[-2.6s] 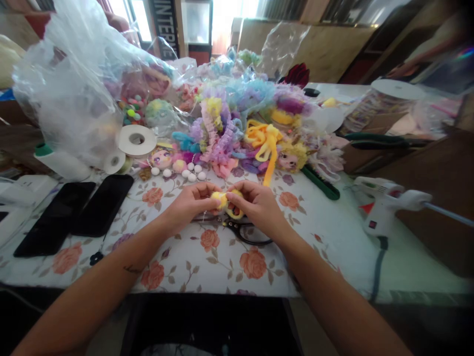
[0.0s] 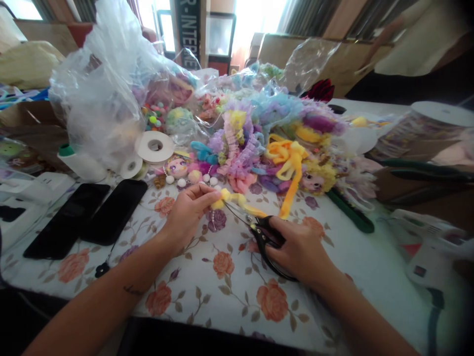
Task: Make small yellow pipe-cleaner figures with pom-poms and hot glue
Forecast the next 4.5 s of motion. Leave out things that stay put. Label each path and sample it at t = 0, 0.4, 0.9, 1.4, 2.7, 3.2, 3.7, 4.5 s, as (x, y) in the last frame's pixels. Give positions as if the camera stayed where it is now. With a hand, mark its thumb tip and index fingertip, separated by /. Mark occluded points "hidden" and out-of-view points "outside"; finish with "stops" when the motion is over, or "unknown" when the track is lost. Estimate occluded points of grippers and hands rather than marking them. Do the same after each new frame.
yellow pipe-cleaner piece: (240, 201) (239, 198) (239, 197) (239, 198) (239, 199) (239, 198) (231, 195) (239, 201)
black-handled scissors: (261, 230) (262, 230) (262, 230) (262, 231) (263, 231) (263, 230) (275, 235) (270, 245)
left hand: (222, 192)/(217, 195) (226, 197)/(222, 192) (226, 199)/(222, 192) (228, 202)/(224, 194) (229, 201)/(224, 192) (226, 199)/(222, 190) (220, 191)/(218, 180) (227, 199)/(224, 185)
right hand: (265, 238)/(274, 241) (265, 236)/(276, 240) (264, 235)/(275, 240) (263, 232)/(278, 242) (258, 230)/(278, 239) (262, 234)/(275, 241) (279, 247)/(278, 261) (273, 252)/(272, 267)

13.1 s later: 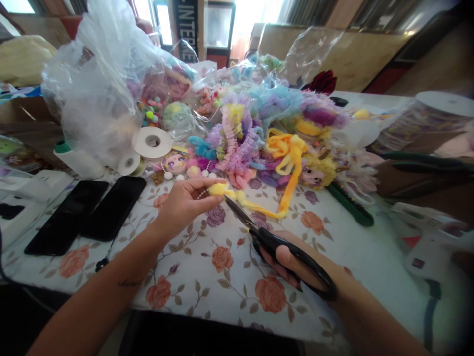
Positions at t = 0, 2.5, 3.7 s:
black-handled scissors: (264, 238) (280, 250) (280, 250)
right hand: (274, 248)/(275, 262) (208, 322)/(208, 315) (251, 218)/(253, 225)

